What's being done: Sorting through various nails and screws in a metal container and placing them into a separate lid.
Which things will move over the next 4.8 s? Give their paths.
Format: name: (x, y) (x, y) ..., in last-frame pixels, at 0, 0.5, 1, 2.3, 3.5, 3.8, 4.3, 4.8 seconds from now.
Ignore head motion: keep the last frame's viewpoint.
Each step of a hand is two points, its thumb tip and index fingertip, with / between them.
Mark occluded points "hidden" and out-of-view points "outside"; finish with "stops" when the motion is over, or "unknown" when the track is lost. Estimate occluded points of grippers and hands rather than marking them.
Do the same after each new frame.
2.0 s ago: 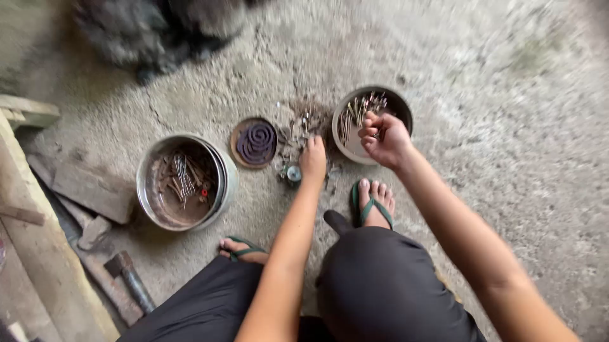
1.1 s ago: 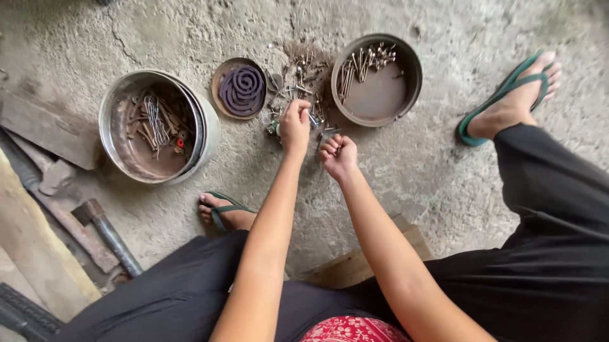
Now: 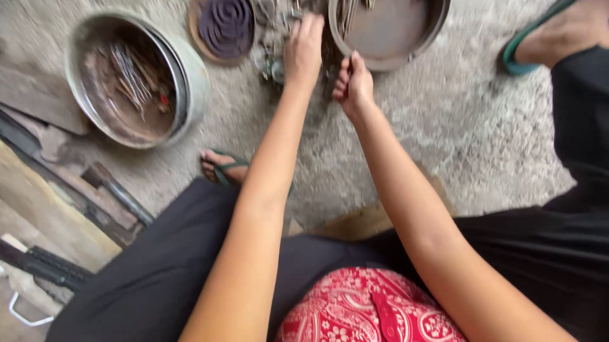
handful of short brass screws: (348, 80) (349, 42) (379, 36) (376, 47) (378, 56) (367, 57) (380, 49) (389, 44)
left hand: (316, 31)/(320, 17) (299, 8)/(301, 10) (312, 5)/outside (303, 48)/(301, 44) (314, 58)/(308, 53) (358, 35)/(360, 21) (320, 49)/(319, 27) (333, 19)/(324, 21)
right hand: (356, 53)/(347, 67) (364, 15)/(356, 25) (390, 9)/(379, 5) (391, 26)/outside (379, 25)/outside (381, 25)/(362, 9) (395, 13)/(387, 17) (412, 14)/outside

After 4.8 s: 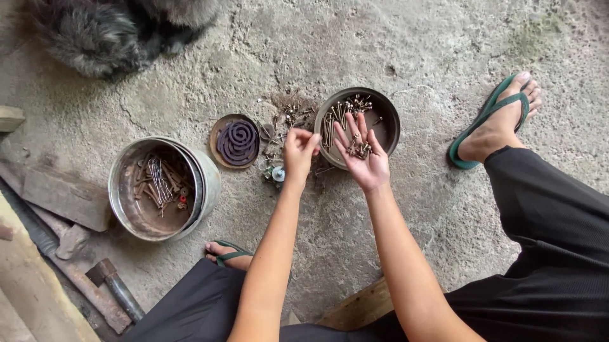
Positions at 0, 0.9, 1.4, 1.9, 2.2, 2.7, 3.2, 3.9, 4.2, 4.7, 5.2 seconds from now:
handful of short brass screws: (359, 149) (368, 118) hidden hidden hidden hidden hidden hidden hidden hidden hidden
second handful of short brass screws: hidden hidden hidden hidden hidden hidden hidden (324, 148) (326, 146) (345, 152) (351, 148)
left hand: (317, 135)/(311, 136) (312, 124)/(321, 127) (314, 127)/(324, 130) (271, 142)/(274, 133) (290, 148)/(285, 143) (274, 143)/(276, 140) (279, 140)/(276, 143) (283, 151)/(277, 154) (298, 138)/(294, 139) (298, 141)/(293, 146) (278, 143)/(280, 143)
right hand: (372, 130)/(360, 113) (382, 113)/(370, 101) (382, 129)/(383, 123) (362, 131)/(360, 115) (325, 153)/(324, 146) (299, 164)/(290, 155) (301, 150)/(302, 148) (321, 137)/(310, 130) (330, 129)/(315, 124) (345, 141)/(340, 127) (361, 129)/(355, 136)

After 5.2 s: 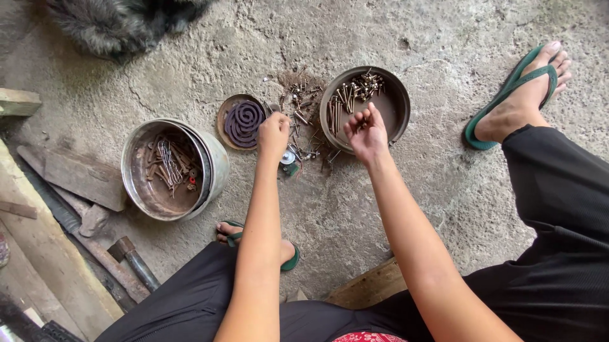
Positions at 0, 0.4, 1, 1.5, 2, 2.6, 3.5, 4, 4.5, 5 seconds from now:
second handful of short brass screws: (363, 126) (356, 132) (357, 130) (379, 129) (391, 127) (370, 131) hidden hidden (351, 134) (346, 137)
left hand: (286, 121)/(288, 121) (298, 144)/(297, 143) (330, 173)/(323, 173) (336, 170)/(330, 171) (348, 162)/(331, 166) (352, 127)/(343, 141) (312, 119)/(318, 104) (285, 126)/(286, 124) (282, 118)/(280, 117) (283, 127)/(280, 121)
right hand: (373, 106)/(367, 113) (355, 119)/(350, 106) (366, 108)/(351, 102) (389, 109)/(378, 95) (399, 114)/(398, 98) (380, 115)/(368, 107) (365, 138)/(359, 136) (334, 149)/(338, 145) (350, 125)/(343, 107) (343, 121)/(333, 105)

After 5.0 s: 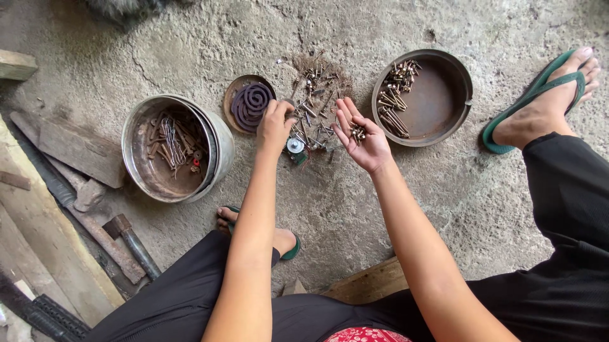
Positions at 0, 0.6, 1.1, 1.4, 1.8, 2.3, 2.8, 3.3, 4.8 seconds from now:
second handful of short brass screws: (358, 133) (357, 138) (352, 138) (350, 136) (356, 135) (358, 140) (356, 136) (346, 140) (353, 137)
left hand: (291, 117)/(289, 110) (278, 111)/(275, 110) (292, 122)/(289, 116) (317, 122)/(312, 119) (262, 135)/(266, 138) (277, 123)/(279, 120) (286, 138)/(286, 134) (331, 134)/(336, 130) (291, 81)/(289, 84)
right hand: (357, 116)/(347, 97) (360, 125)/(347, 102) (354, 127)/(341, 103) (355, 120)/(343, 99) (361, 116)/(357, 119) (364, 116)/(363, 129) (363, 116)/(359, 120) (355, 119)/(342, 114) (354, 118)/(350, 121)

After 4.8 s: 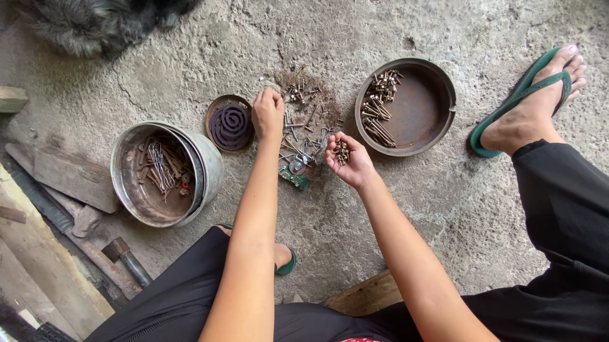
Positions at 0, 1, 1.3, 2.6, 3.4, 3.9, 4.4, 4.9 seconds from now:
round metal lid: (405, 107) (405, 107) (405, 107) (405, 107) (405, 107) (405, 107) (405, 107) (386, 139)
second handful of short brass screws: (342, 152) (345, 142) (347, 151) (343, 147) (342, 149) (348, 144) (388, 133) (399, 138)
left hand: (278, 99)/(276, 101) (319, 117)/(315, 115) (294, 87)/(295, 80) (305, 97)/(301, 95) (296, 103)/(294, 102) (299, 105)/(292, 104) (355, 123)/(347, 128) (346, 119)/(346, 111)
right hand: (341, 133)/(338, 136) (350, 122)/(340, 120) (348, 130)/(347, 137) (347, 128)/(342, 129) (342, 132)/(332, 132) (348, 126)/(341, 124) (394, 113)/(391, 118) (412, 133)/(410, 124)

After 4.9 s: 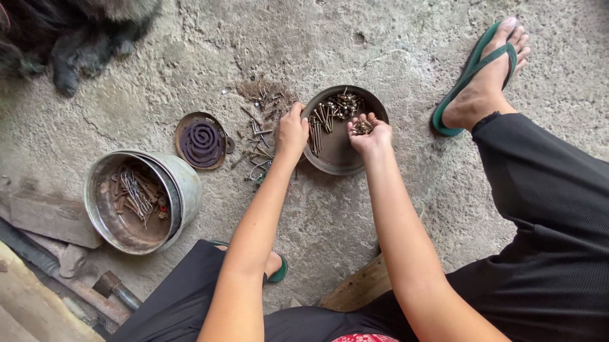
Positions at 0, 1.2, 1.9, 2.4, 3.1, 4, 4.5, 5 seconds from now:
left hand: (304, 117)/(302, 110) (243, 100)/(244, 90) (253, 107)/(252, 102) (254, 108)/(254, 104) (270, 95)/(267, 95) (262, 133)/(257, 129) (252, 156)/(246, 152) (248, 145)/(242, 141)
right hand: (374, 120)/(371, 112) (352, 122)/(377, 101) (338, 119)/(346, 101) (335, 121)/(341, 103) (350, 117)/(354, 99) (293, 139)/(286, 136) (283, 135)/(280, 125) (279, 120)/(274, 116)

